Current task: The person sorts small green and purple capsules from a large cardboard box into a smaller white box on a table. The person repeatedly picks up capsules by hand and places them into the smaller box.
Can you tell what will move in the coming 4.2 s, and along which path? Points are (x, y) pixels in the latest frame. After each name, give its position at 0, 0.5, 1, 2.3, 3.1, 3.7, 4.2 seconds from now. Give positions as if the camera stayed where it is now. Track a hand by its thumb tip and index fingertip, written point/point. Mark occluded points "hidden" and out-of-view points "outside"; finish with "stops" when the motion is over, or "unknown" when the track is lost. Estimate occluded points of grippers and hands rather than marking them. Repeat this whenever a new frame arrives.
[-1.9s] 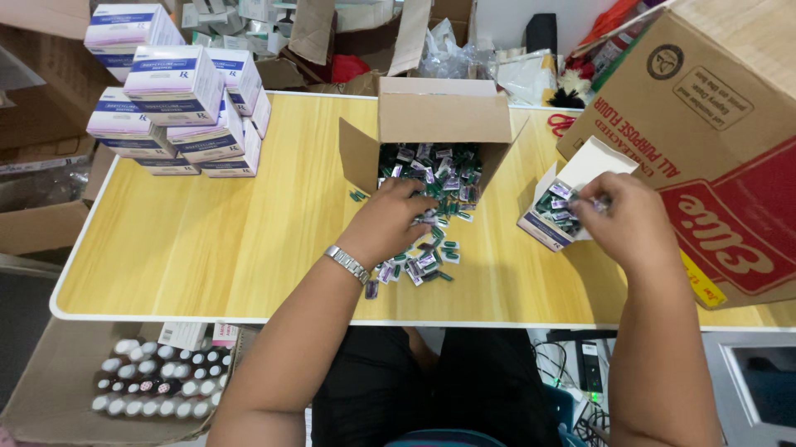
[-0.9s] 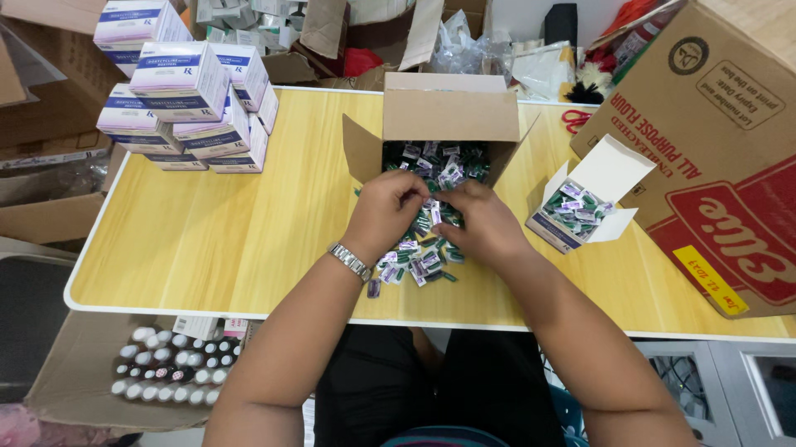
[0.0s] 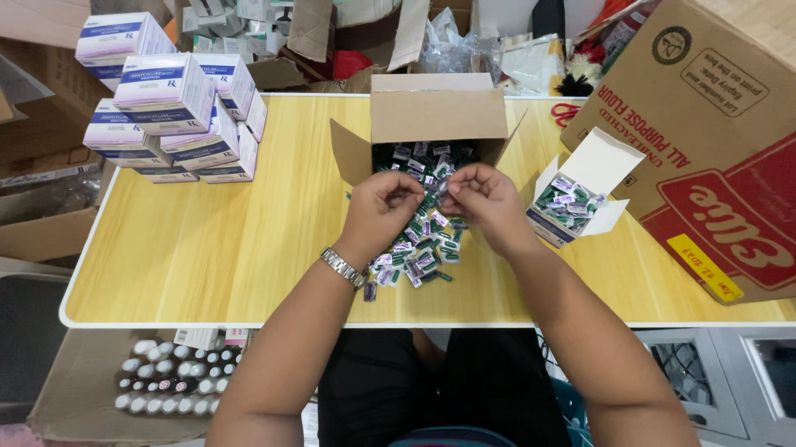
green and purple capsule packet: (437, 189) (581, 193) hidden hidden hidden hidden hidden
green and purple capsule packet: hidden hidden hidden hidden (441, 203) (548, 183) hidden
left hand: (421, 198)/(420, 193) (421, 203)/(418, 196) (418, 206)/(417, 198) (413, 209)/(424, 195) (420, 216)/(424, 201) (415, 209)/(423, 196) (419, 203)/(422, 188)
right hand: (454, 185)/(452, 182) (578, 197)/(585, 186) (443, 205)/(426, 183) (503, 203)/(506, 187) (443, 213)/(440, 195) (535, 194)/(545, 176) (475, 222)/(477, 198)

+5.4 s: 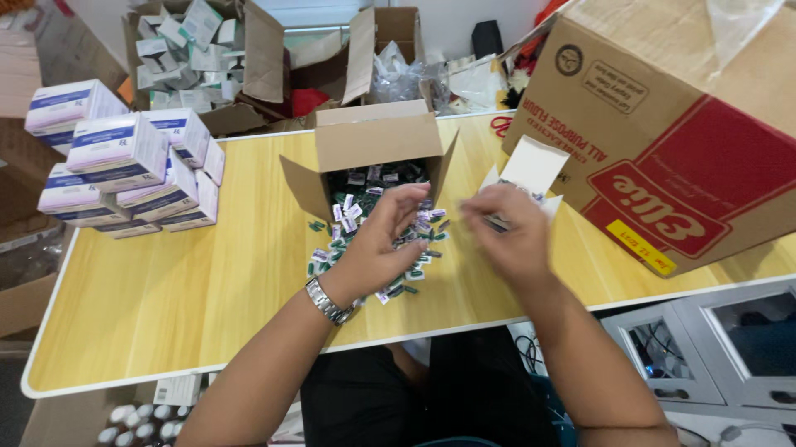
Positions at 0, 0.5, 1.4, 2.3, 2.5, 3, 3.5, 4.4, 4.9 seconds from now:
small white and purple medicine box: (520, 192) (521, 213) (515, 230) (514, 226) (518, 228) (518, 235) (473, 262) (31, 184) (177, 275)
left hand: (423, 246)/(422, 195) (506, 247)/(482, 175) (509, 260)/(483, 197) (515, 264)/(490, 234) (509, 252)/(484, 220) (509, 260)/(504, 213) (466, 286)/(464, 245) (37, 213)/outside (159, 299)/(153, 261)
right hand: (466, 213)/(468, 203) (562, 213)/(567, 191) (539, 232)/(532, 214) (524, 223)/(554, 170) (534, 236)/(535, 189) (517, 256)/(511, 238) (484, 278)/(483, 256) (451, 263)/(447, 252) (454, 260)/(450, 251)

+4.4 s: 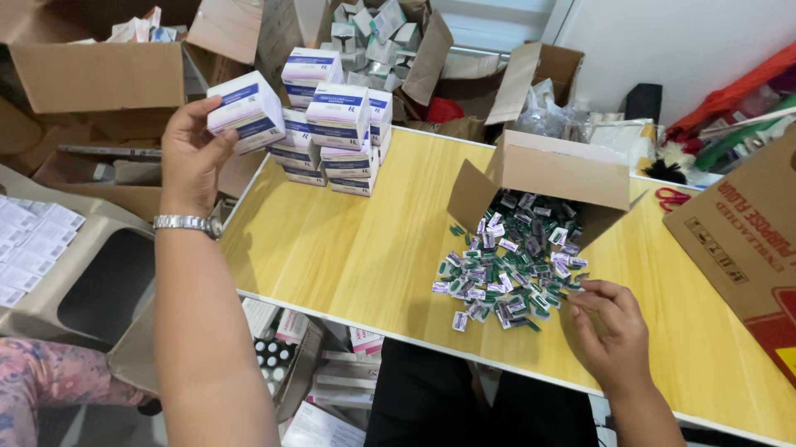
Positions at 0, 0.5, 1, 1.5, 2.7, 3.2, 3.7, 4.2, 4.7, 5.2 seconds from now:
small white and purple medicine box: (246, 113) (324, 228) (399, 229) (427, 147) (414, 139) stops
pile of green and purple capsule packets: (510, 267) (510, 267) (510, 267) (510, 267) (556, 278) (569, 266) (571, 273) stops
left hand: (235, 137)/(215, 107) (297, 242)/(303, 208) (396, 274)/(404, 240) (430, 167)/(436, 147) (524, 319)/(540, 273) (527, 296)/(537, 261) (546, 255)/(543, 238) (551, 249)/(550, 233) (540, 224)/(543, 219) (545, 248)/(557, 225)
right hand: (576, 309)/(575, 297) (581, 308)/(580, 297) (579, 320)/(576, 309) (574, 318)/(572, 310) (538, 309)/(558, 260) (528, 338)/(538, 314) (560, 241)/(560, 231) (572, 240)/(557, 226) (565, 235)/(548, 225) (569, 226)/(541, 228)

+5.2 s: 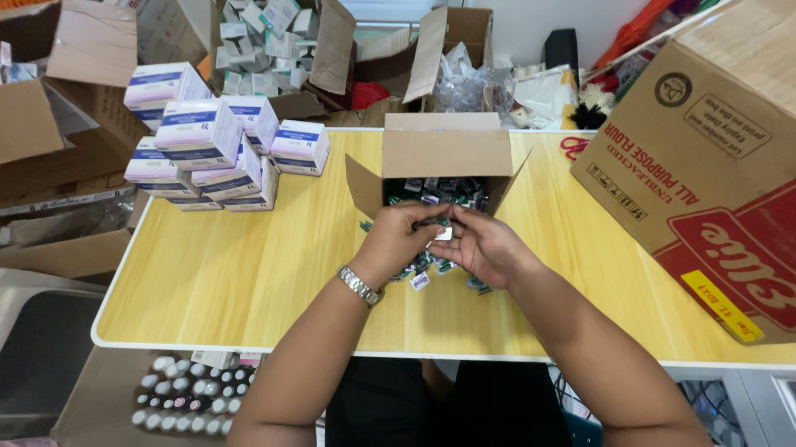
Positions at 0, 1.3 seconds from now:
right hand: (459, 206)/(435, 214) (532, 270)/(522, 259)

